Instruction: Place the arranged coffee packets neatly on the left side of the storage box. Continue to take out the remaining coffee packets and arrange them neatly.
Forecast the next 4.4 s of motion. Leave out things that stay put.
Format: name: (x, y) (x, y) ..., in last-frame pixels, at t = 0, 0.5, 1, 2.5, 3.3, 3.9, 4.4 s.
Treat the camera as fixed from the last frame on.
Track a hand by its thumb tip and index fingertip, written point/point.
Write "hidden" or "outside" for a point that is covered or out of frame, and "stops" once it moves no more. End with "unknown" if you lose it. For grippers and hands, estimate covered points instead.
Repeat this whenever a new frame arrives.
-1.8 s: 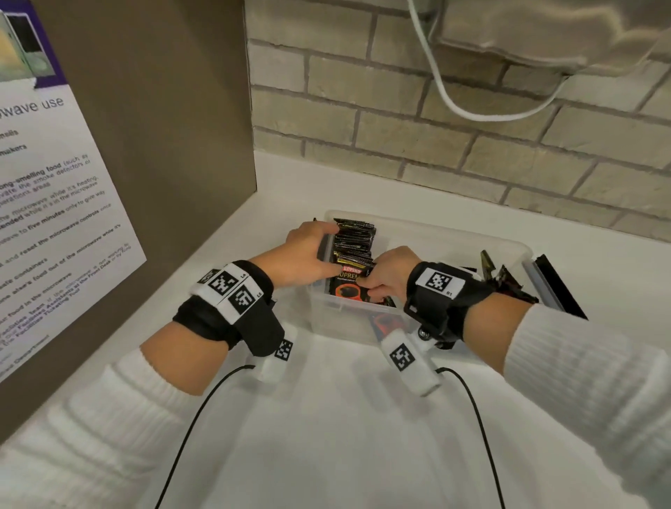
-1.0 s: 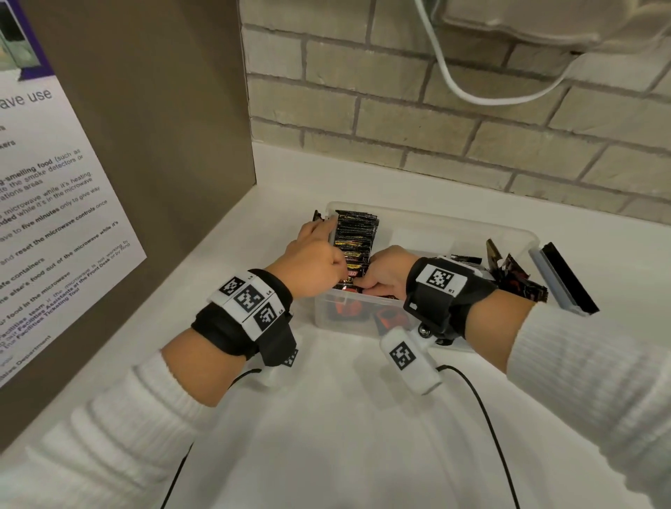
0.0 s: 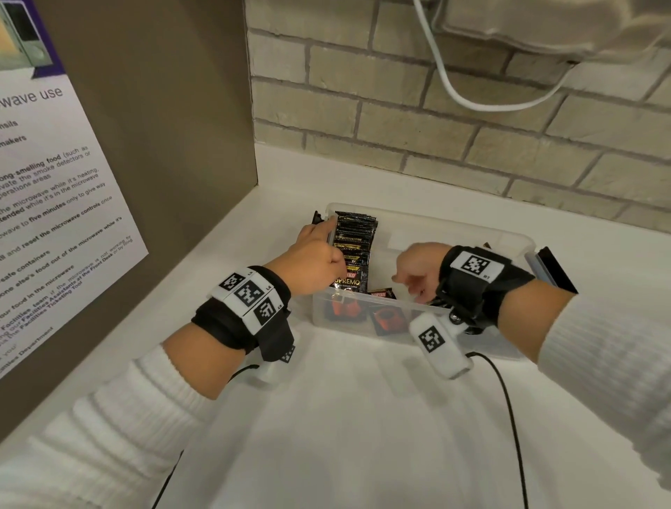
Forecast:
small bunch of black and red coffee packets: (387, 313) (395, 286) (421, 236) (403, 235) (425, 256) (431, 238) (418, 237)
left hand: (344, 266)/(348, 276) (342, 265)/(350, 273) (426, 233)/(437, 228) (402, 229)/(395, 211) (404, 263)/(413, 264) (428, 232)/(430, 212) (423, 224)/(419, 224)
right hand: (394, 284)/(393, 282) (404, 287)/(403, 279) (447, 222)/(442, 219) (446, 243)/(452, 219) (420, 229)/(400, 231) (428, 227)/(419, 225) (426, 218)/(413, 218)

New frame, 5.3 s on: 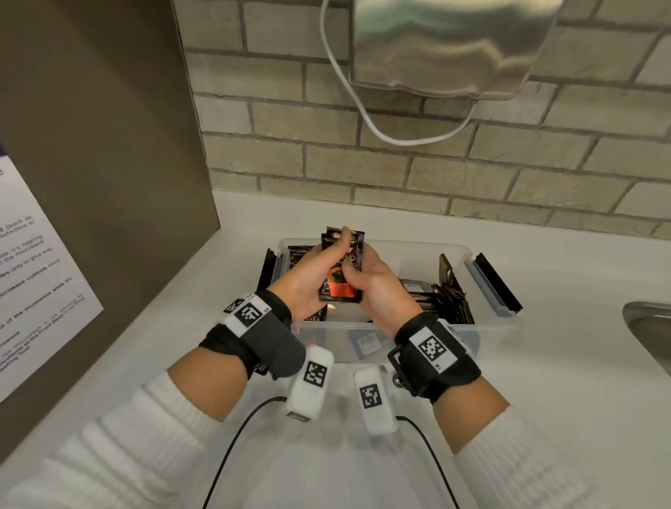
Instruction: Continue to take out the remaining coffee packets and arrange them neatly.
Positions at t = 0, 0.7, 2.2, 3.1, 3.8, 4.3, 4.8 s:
small bunch of black and red coffee packets: (342, 265) (316, 272) (316, 270) (300, 321) (295, 322) (262, 331) (262, 331)
left hand: (349, 232)/(360, 243) (332, 231)/(350, 252) (318, 246)/(317, 251) (303, 298)/(306, 298) (298, 271)/(301, 243) (259, 279)/(262, 250) (240, 268)/(241, 249)
right hand: (333, 263)/(340, 239) (303, 301)/(312, 226) (322, 256)/(320, 245) (314, 327)/(320, 324) (314, 324)/(313, 319) (318, 298)/(311, 298) (353, 288)/(342, 267)

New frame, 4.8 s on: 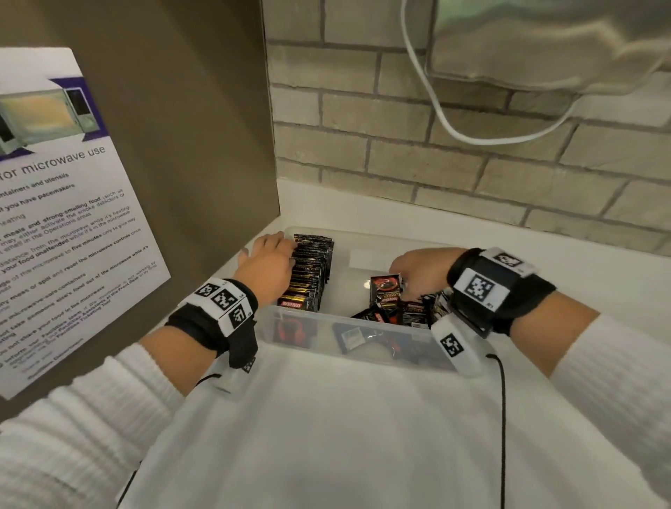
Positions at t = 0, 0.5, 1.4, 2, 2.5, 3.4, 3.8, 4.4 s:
large bunch of black and red coffee packets: hidden hidden (421, 302) (426, 306) (397, 244) (346, 253) (323, 230) (331, 243)
left hand: (289, 256)/(294, 238) (294, 259)/(301, 251) (302, 271)/(308, 258) (303, 270)/(309, 258) (315, 269)/(319, 259) (343, 253)/(351, 245) (321, 232)/(317, 219) (325, 254)/(328, 216)
right hand: (399, 293)/(390, 269) (427, 332)/(395, 311) (427, 281)/(431, 292) (433, 326)/(433, 317) (420, 241)/(413, 240) (356, 246)/(372, 229) (392, 257)/(378, 239) (366, 268)/(369, 227)

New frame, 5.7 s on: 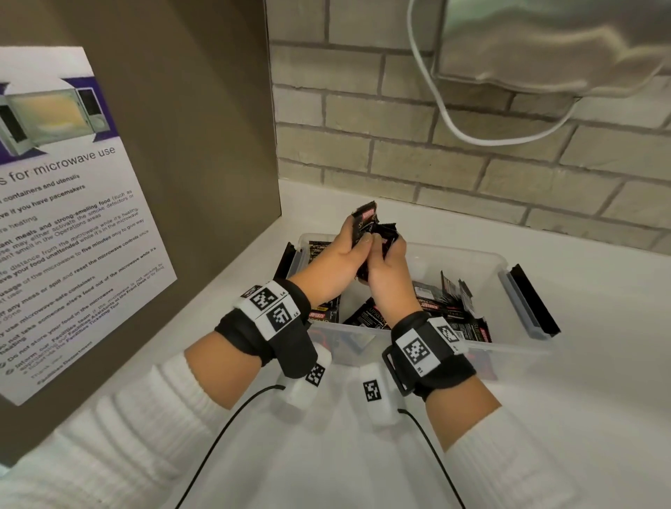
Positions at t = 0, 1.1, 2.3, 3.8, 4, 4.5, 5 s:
large bunch of black and red coffee packets: (371, 237) (352, 247) (366, 246) (379, 258) (379, 259) (373, 247) (379, 254)
single black coffee packet: hidden hidden hidden (321, 234) (330, 236) (329, 239) (343, 246)
left hand: (370, 232)/(369, 210) (331, 242)/(333, 202) (346, 240)/(342, 219) (314, 227)/(337, 223) (355, 226)/(349, 242) (355, 243)/(346, 234) (374, 258)/(356, 245)
right hand: (373, 234)/(374, 228) (371, 262)/(362, 243) (371, 262)/(374, 244) (380, 242)/(372, 229) (377, 239)/(372, 229) (379, 254)/(385, 220) (375, 253)/(375, 237)

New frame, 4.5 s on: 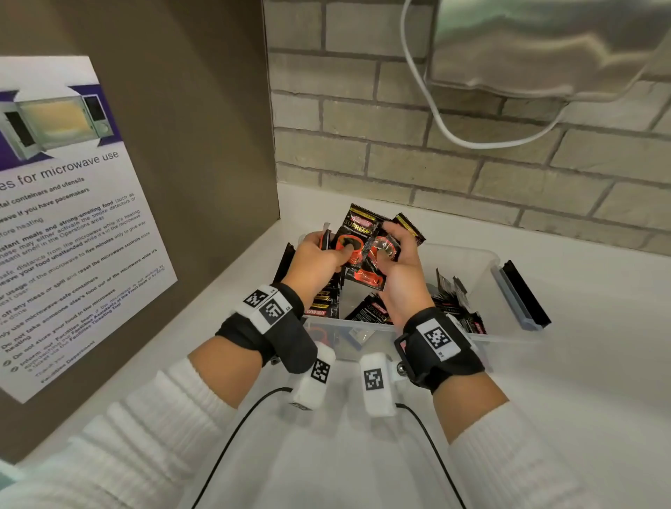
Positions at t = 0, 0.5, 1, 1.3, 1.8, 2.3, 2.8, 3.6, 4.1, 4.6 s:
large bunch of black and red coffee packets: (369, 248) (375, 254) (349, 291) (354, 296) (356, 288) (358, 268) (364, 261) (359, 259) (351, 256) (346, 263)
single black coffee packet: (326, 239) (340, 246) (330, 233) (333, 251) (320, 245) (317, 241) (327, 234) (318, 235) (334, 234) (327, 234)
left hand: (352, 243)/(342, 235) (370, 258)/(353, 246) (345, 249)/(347, 227) (347, 280)/(364, 257) (340, 250)/(346, 243) (343, 247)/(346, 244) (352, 238)/(350, 227) (350, 233)/(351, 229) (363, 223)/(380, 246) (347, 220)/(372, 251)
right hand: (375, 255)/(381, 221) (371, 253)/(371, 237) (344, 296)/(334, 277) (348, 303)/(337, 296) (353, 297)/(338, 283) (351, 278)/(371, 232) (382, 240)/(391, 233) (373, 234)/(380, 225) (361, 226)/(373, 206) (328, 289)/(346, 229)

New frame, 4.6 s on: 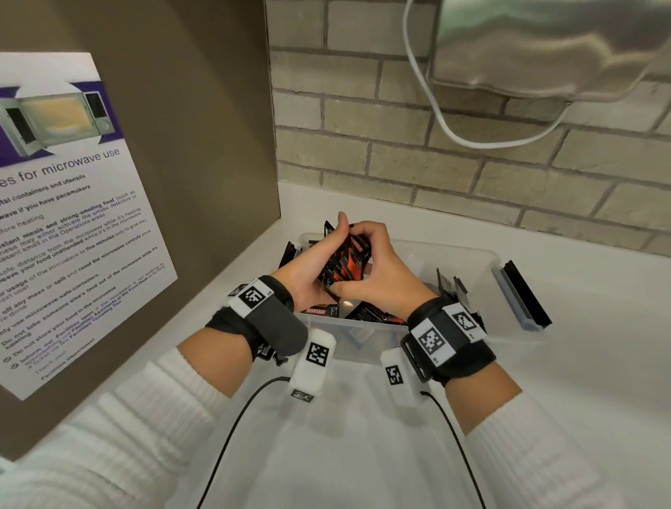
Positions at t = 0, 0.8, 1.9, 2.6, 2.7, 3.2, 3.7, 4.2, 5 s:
large bunch of black and red coffee packets: (347, 262) (353, 268) (350, 260) (357, 267) (357, 262) (368, 269) (402, 235) (368, 257) (355, 272)
single black coffee packet: (328, 233) (336, 234) (333, 232) (334, 245) (330, 242) (333, 244) (294, 243) (297, 235) (298, 235)
left hand: (348, 219)/(372, 250) (358, 228)/(376, 258) (347, 222)/(372, 251) (360, 266)/(363, 251) (356, 263)/(358, 247) (358, 247)/(358, 241) (316, 235)/(313, 229) (304, 251)/(315, 238) (306, 256)/(313, 240)
right hand: (329, 288)/(347, 228) (368, 238)/(366, 236) (329, 284)/(355, 218) (343, 295)/(357, 224) (335, 298)/(367, 213) (368, 269)/(361, 252) (405, 237)/(405, 227) (375, 244)/(382, 245) (365, 267)/(367, 266)

